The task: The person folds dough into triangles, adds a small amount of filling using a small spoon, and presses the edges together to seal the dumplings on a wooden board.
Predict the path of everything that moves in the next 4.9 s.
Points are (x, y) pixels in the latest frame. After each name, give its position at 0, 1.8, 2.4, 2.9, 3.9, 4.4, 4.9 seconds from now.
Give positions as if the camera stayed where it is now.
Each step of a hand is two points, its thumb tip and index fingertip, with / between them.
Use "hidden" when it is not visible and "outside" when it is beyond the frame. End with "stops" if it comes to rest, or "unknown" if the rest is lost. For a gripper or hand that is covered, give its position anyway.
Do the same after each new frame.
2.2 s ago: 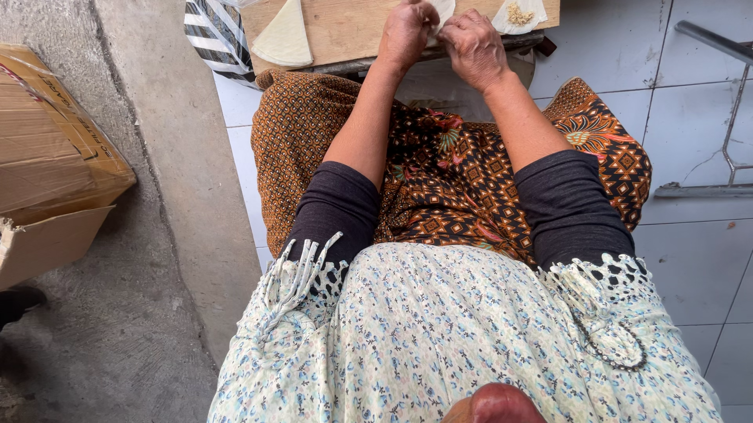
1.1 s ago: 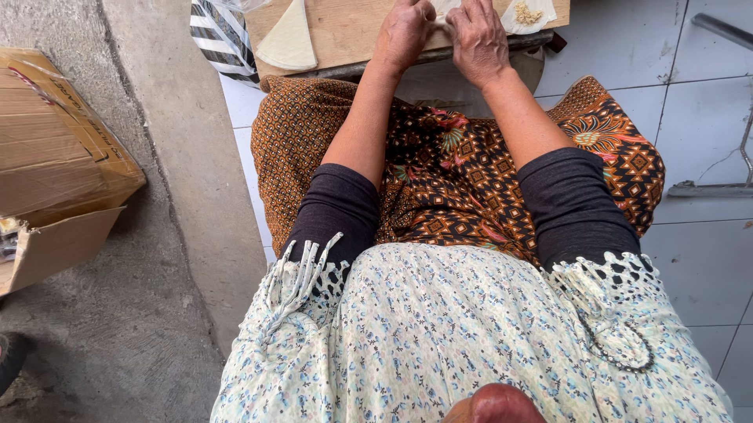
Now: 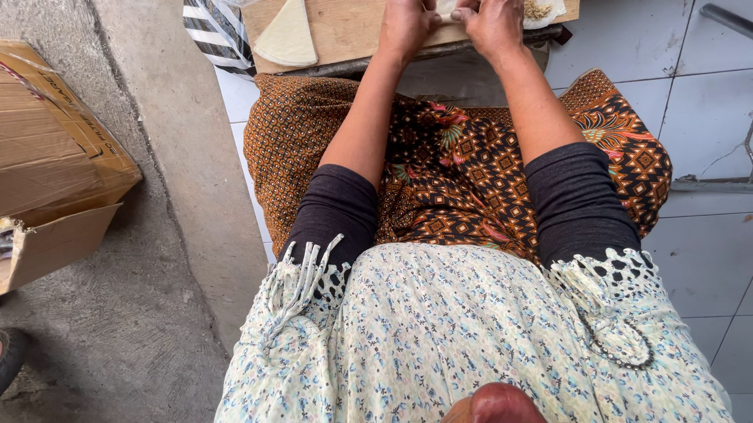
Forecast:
filled dough wrapper: (446, 12) (446, 39) hidden hidden hidden hidden hidden
filled dough wrapper: (540, 11) (540, 11) (521, 14) outside (409, 19) (403, 20) (401, 18)
left hand: (436, 13)/(428, 11) (453, 188)/(434, 183) (473, 39)/(469, 39) (488, 8)/(487, 1) (410, 8)/(408, 1) (416, 11)/outside (417, 14)/(421, 7)
right hand: (455, 12)/(464, 9) (455, 51)/(463, 47) outside outside (435, 8)/(442, 7) (441, 13)/(431, 11) (438, 19)/(428, 19)

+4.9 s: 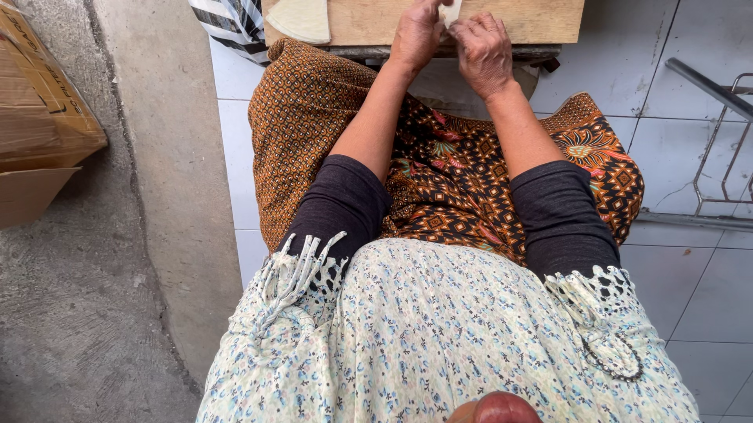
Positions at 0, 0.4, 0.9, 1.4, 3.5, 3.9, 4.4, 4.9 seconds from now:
stack of triangular dough wrappers: (300, 18) (300, 18) (300, 18) (300, 18) hidden hidden (332, 33) (323, 31)
left hand: (438, 22)/(444, 16) (448, 31)/(444, 33) (438, 20)/(442, 18) (438, 29)/(432, 32) (443, 182)/(435, 179) (449, 173)/(441, 171) (424, 138)/(418, 129) (387, 101)/(381, 100)

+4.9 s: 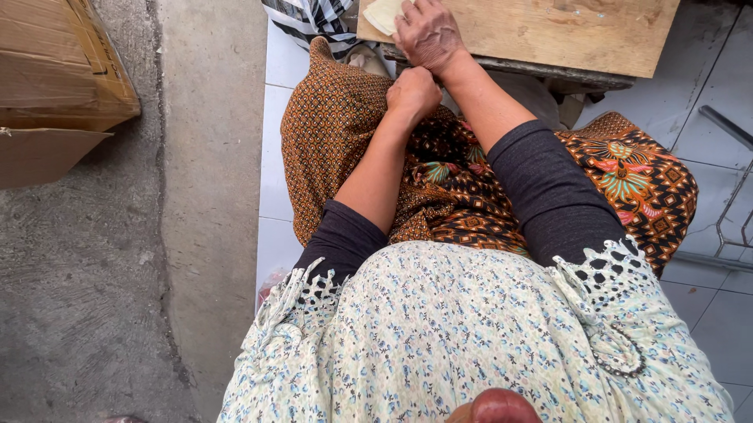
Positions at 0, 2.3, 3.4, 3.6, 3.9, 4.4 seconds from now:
stack of triangular dough wrappers: (381, 15) (472, 50) (475, 44) (466, 43) (469, 42) (475, 38)
thin triangular dough wrapper: hidden hidden (533, 8) (526, 0) outside outside
left hand: (433, 86)/(427, 86) (468, 30)/(469, 30) (458, 25)/(467, 26) (448, 25)/(459, 24) (451, 24)/(461, 25) (459, 24)/(469, 28)
right hand: (400, 29)/(403, 16) (598, 30)/(592, 29) (534, 19)/(528, 23) (537, 5)/(530, 6) (526, 20)/(516, 9) (484, 40)/(486, 34)

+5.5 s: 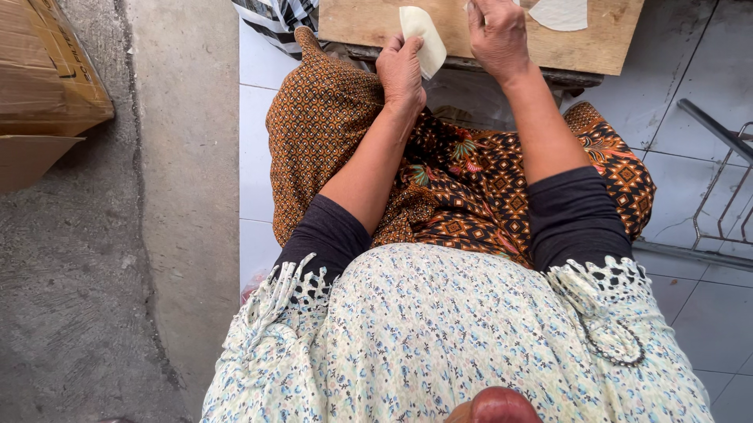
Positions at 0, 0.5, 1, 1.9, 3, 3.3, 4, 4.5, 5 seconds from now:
stack of triangular dough wrappers: (424, 40) (423, 40) (428, 42) (448, 43) (458, 47) (456, 51) (467, 59) (426, 41) (365, 19)
thin triangular dough wrapper: (471, 7) (454, 7) (438, 6) stops
thin triangular dough wrapper: hidden hidden hidden (456, 52) (510, 38) (537, 40) (600, 47) stops
left hand: (418, 38)/(417, 29) (417, 38)/(416, 28) (420, 38)/(421, 28) (427, 33)/(439, 31) (445, 36)/(446, 34) (443, 38)/(443, 37) (465, 47)/(462, 47) (408, 33)/(412, 35) (338, 11)/(343, 16)

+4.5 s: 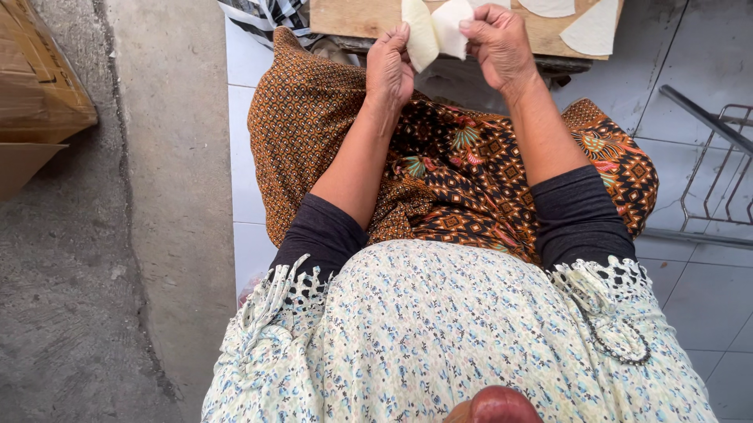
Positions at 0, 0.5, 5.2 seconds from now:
stack of triangular dough wrappers: (419, 33) (354, 13) (356, 14)
thin triangular dough wrapper: (452, 27) hidden (424, 27)
left hand: (401, 25)/(405, 27) (329, 5)/(334, 10) (496, 98)/(481, 77)

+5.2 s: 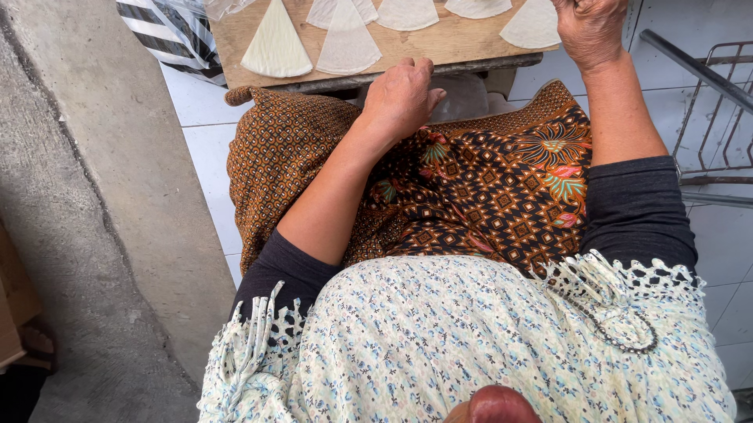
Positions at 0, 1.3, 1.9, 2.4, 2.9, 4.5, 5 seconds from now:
small turquoise spoon: hidden hidden hidden outside outside (586, 14) outside
left hand: (442, 94)/(423, 75) (449, 100)/(430, 79) (450, 102)/(432, 79) (448, 121)/(435, 98) (451, 121)/(439, 96) (437, 119)/(426, 92) (439, 104)/(428, 87)

